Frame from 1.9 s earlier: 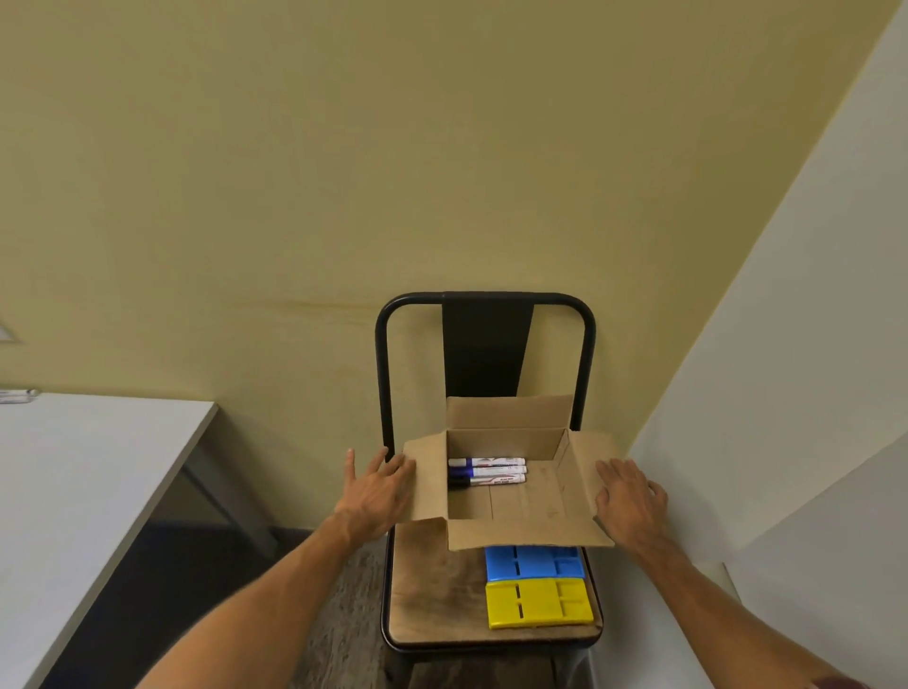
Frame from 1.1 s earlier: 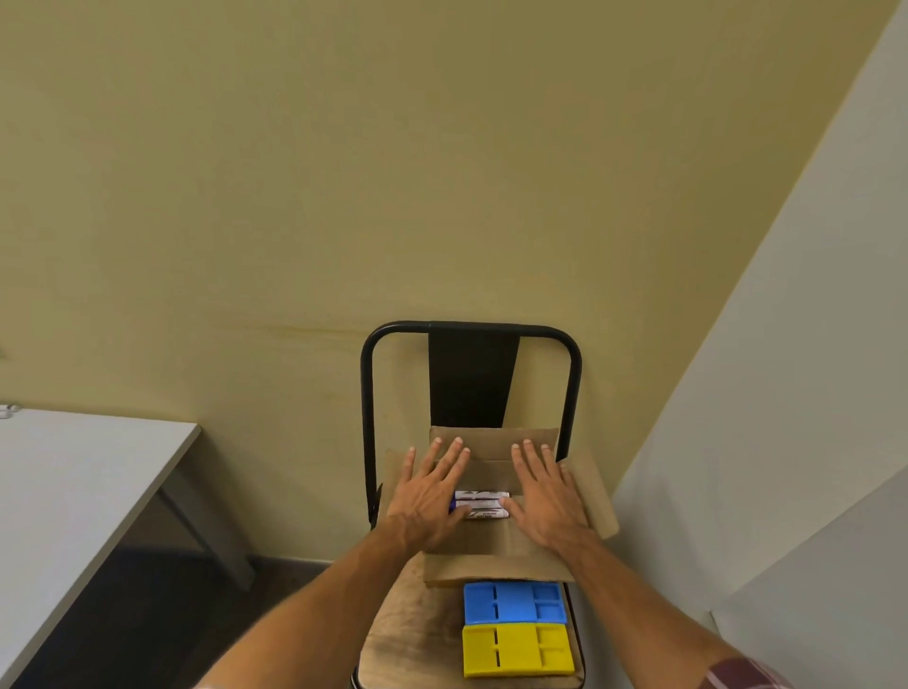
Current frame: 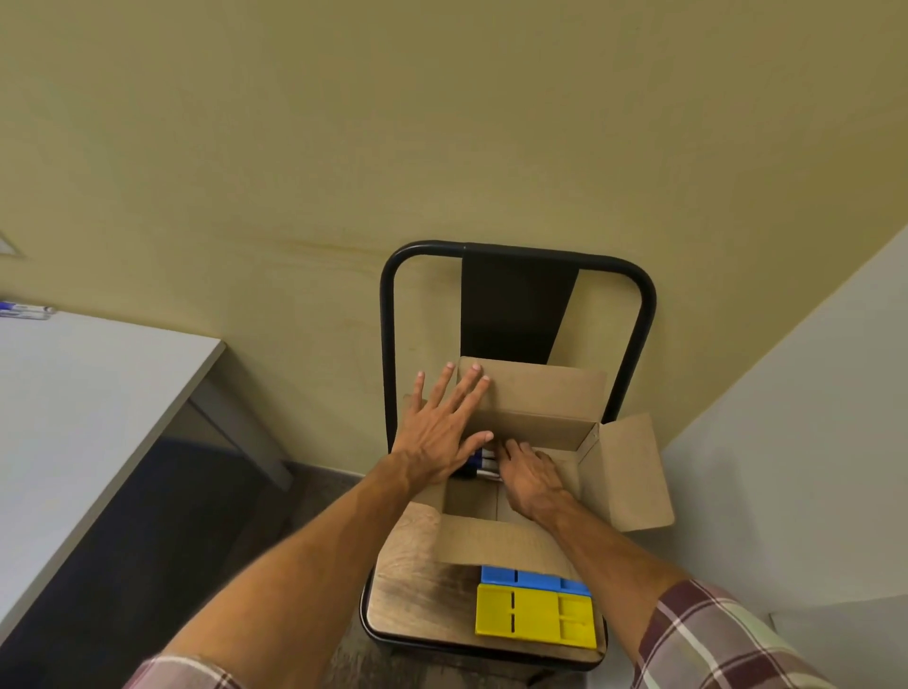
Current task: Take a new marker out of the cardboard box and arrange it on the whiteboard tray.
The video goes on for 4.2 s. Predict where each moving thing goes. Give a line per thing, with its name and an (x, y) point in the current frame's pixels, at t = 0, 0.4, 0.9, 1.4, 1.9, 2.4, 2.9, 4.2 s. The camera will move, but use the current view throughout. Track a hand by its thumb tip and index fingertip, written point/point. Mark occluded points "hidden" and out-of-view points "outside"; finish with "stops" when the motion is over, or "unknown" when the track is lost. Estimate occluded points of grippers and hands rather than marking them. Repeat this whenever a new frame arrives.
bunch of three markers: (487, 463) (481, 462) (504, 449) (573, 458) (683, 614) outside outside outside
left hand: (493, 429)/(484, 371) (490, 432)/(481, 375) (511, 437)/(493, 379) (551, 464)/(574, 409) (597, 563)/(654, 565) outside outside outside
right hand: (511, 483)/(499, 446) (513, 487)/(500, 445) (529, 467)/(524, 435) (590, 511)/(595, 469) (739, 656)/(798, 630) outside outside outside

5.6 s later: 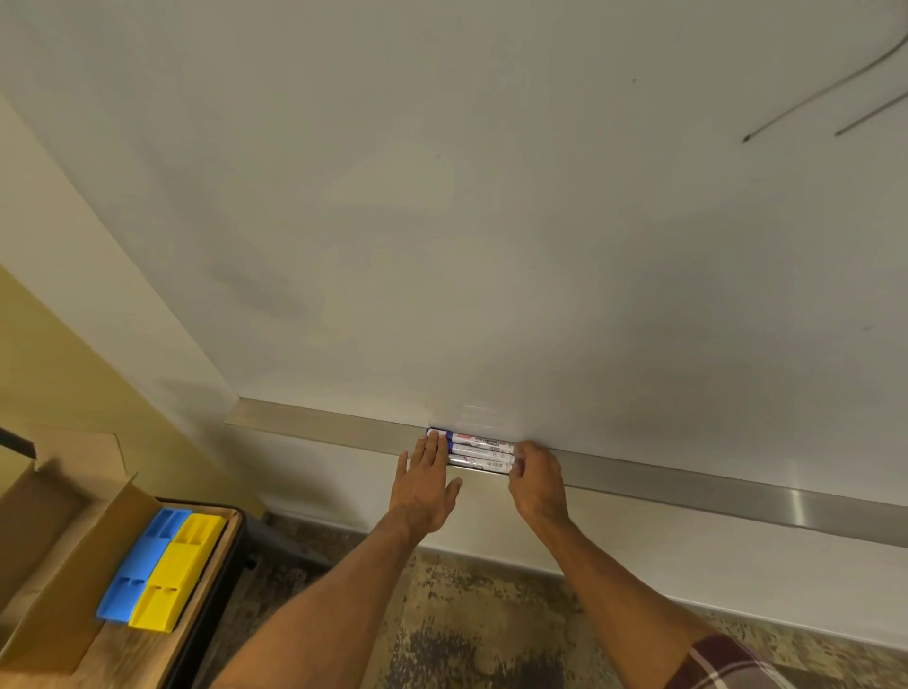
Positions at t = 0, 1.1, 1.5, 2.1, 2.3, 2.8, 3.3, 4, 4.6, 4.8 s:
left hand: (459, 473)/(440, 433) (599, 577)/(573, 500) (867, 668)/(817, 567) outside outside outside outside outside outside outside
right hand: (517, 465)/(513, 456) (638, 598)/(688, 551) outside outside outside outside outside outside outside outside

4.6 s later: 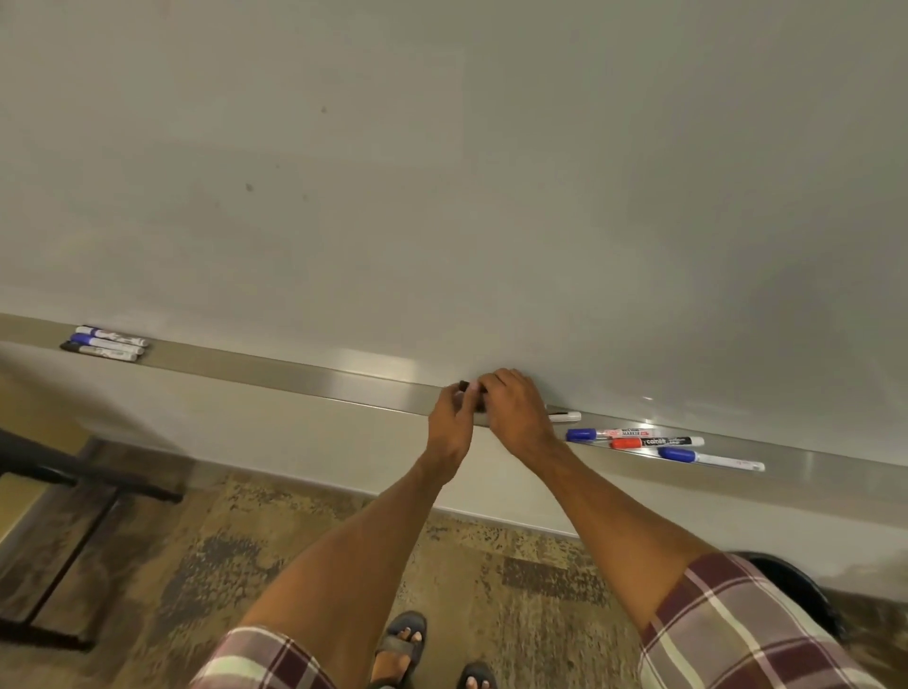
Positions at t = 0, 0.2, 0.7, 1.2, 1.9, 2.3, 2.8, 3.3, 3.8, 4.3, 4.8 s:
black-capped marker: (482, 396) (466, 393) (459, 418) (462, 421) (452, 422) (449, 424) (442, 430) (380, 440) (248, 452) (126, 460) (136, 404)
black-capped marker with black label: (553, 418) (553, 418) (531, 423) (504, 401) (455, 414) (450, 417) (443, 425) (377, 434) (225, 449) (83, 461) (101, 394)
slim black-capped marker: (506, 406) (506, 406) (506, 406) (506, 406) (499, 405) (500, 412) (478, 396) (387, 417) (248, 428) (128, 434) (137, 382)
left hand: (473, 384)/(475, 386) (454, 377)/(481, 380) (424, 398)/(439, 408) (463, 405)/(461, 403) (443, 406)/(447, 401) (440, 408)/(443, 403) (434, 416)/(436, 411) (373, 421)/(377, 417) (232, 433)/(237, 428) (98, 440)/(106, 433) (113, 383)/(128, 383)
right hand: (483, 400)/(480, 387) (467, 385)/(459, 383) (544, 422)/(536, 411) (518, 408)/(508, 397) (515, 417)/(510, 405) (514, 417)/(512, 400) (496, 411)/(487, 397) (406, 425)/(403, 418) (290, 412)/(282, 418) (175, 416)/(170, 424) (158, 386)/(152, 377)

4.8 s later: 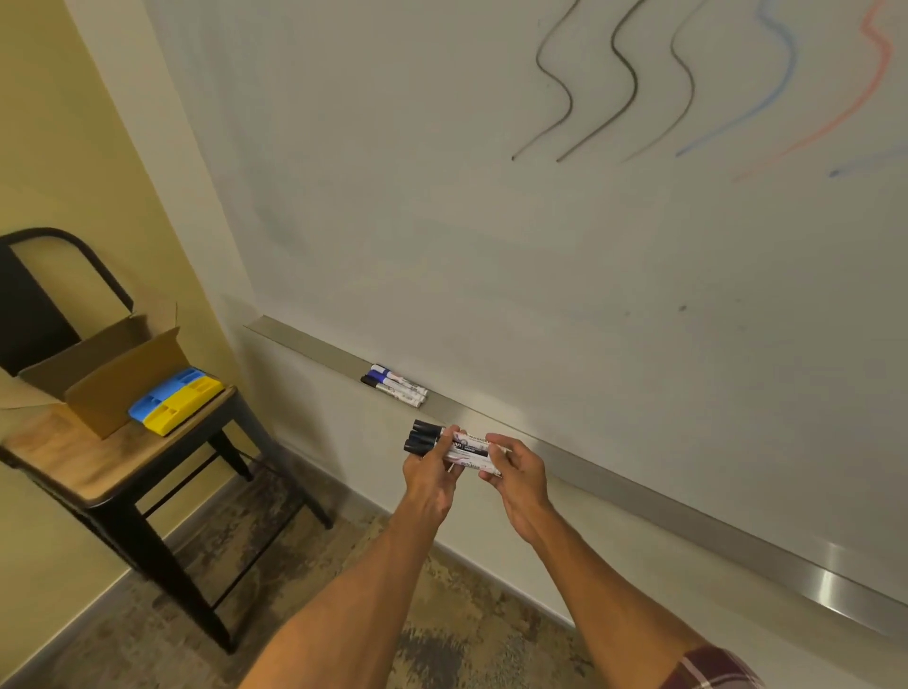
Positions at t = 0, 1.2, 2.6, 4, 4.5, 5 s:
black-capped marker: (454, 459) (456, 425) (449, 421) stops
black-capped marker with black label: (458, 449) (460, 418) (454, 414) stops
slim black-capped marker: (461, 439) (464, 408) (457, 406) stops
left hand: (455, 438)/(452, 438) (449, 414)/(453, 390) (442, 414)/(439, 387) (791, 659)/(783, 592) outside outside
right hand: (490, 451)/(484, 441) (490, 417)/(487, 411) (483, 422)/(480, 415) outside outside outside

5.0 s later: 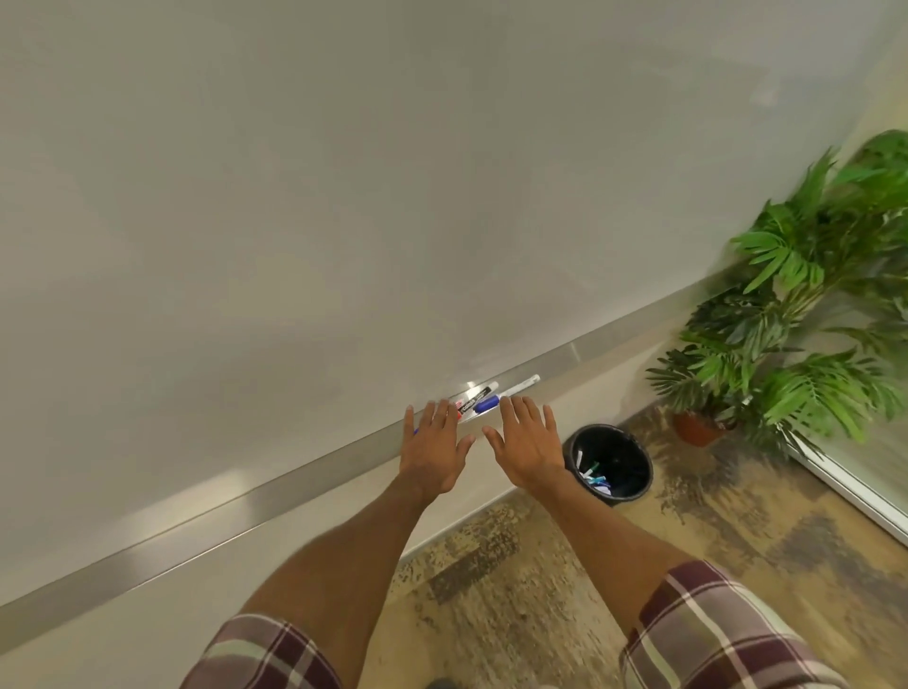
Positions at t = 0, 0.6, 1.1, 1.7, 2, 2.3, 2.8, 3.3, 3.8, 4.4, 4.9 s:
slim blue-capped marker: (506, 393) (508, 394) (464, 395) (420, 432) (428, 431) (432, 422) (405, 444) (402, 457) (340, 518) outside outside
red-capped marker: (472, 401) (472, 401) (472, 401) (475, 405) (451, 399) (419, 411) (397, 438) (392, 449) (327, 508) outside outside
blue-capped marker with red print: (464, 396) (464, 396) (464, 396) (464, 396) (464, 396) (455, 405) (441, 418) (410, 415) (328, 498) outside outside
left hand: (469, 432)/(451, 400) (478, 413)/(457, 392) (452, 388)/(451, 395) (392, 429)/(409, 426) (406, 424)/(414, 423) (410, 411)/(417, 410) (377, 441)/(384, 437) (374, 455)/(380, 450) (316, 518)/(311, 513) outside outside
right hand: (486, 425)/(503, 397) (523, 401)/(500, 379) (472, 394)/(458, 390) (485, 394)/(482, 393) (486, 394)/(478, 395) (449, 407)/(440, 408) (463, 401)/(450, 406) (442, 406)/(431, 411) (362, 474)/(352, 486) outside outside

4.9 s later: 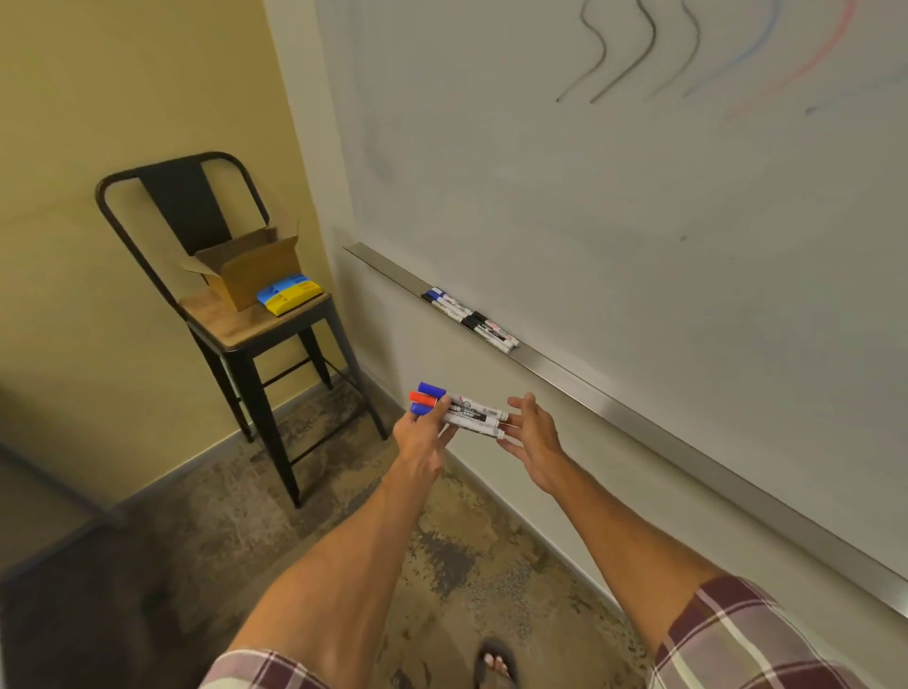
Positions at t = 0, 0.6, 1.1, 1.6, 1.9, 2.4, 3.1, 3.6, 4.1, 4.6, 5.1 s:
slim blue-capped marker: (457, 422) (506, 278) (525, 266) (520, 291) (513, 289) (506, 285) (501, 288) (494, 285) (462, 259) (462, 259) hidden
red-capped marker: (457, 411) (504, 325) (533, 325) (542, 345) (536, 342) (529, 335) (526, 332) (521, 328) (510, 320) (510, 320) hidden
blue-capped marker with red print: (464, 402) (512, 324) (541, 332) (556, 359) (549, 360) (546, 362) (548, 371) (550, 375) (560, 377) stops
left hand: (450, 401)/(444, 402) (500, 330)/(496, 330) (512, 319)/(512, 312) (539, 368)/(547, 343) (535, 372)/(543, 343) (525, 375)/(535, 345) (528, 372)/(534, 345) (524, 368)/(533, 341) (480, 328)/(478, 306) (386, 295)/(369, 279) (300, 286)/(280, 274)
right hand: (526, 398)/(504, 404) (526, 343)/(526, 339) (555, 351)/(557, 346) (570, 373)/(573, 369) (560, 369)/(564, 368) (565, 367)/(567, 360) (568, 379)/(567, 373) (558, 375)/(570, 370) (486, 332)/(504, 320) (398, 299)/(408, 279) (308, 285)/(315, 264)

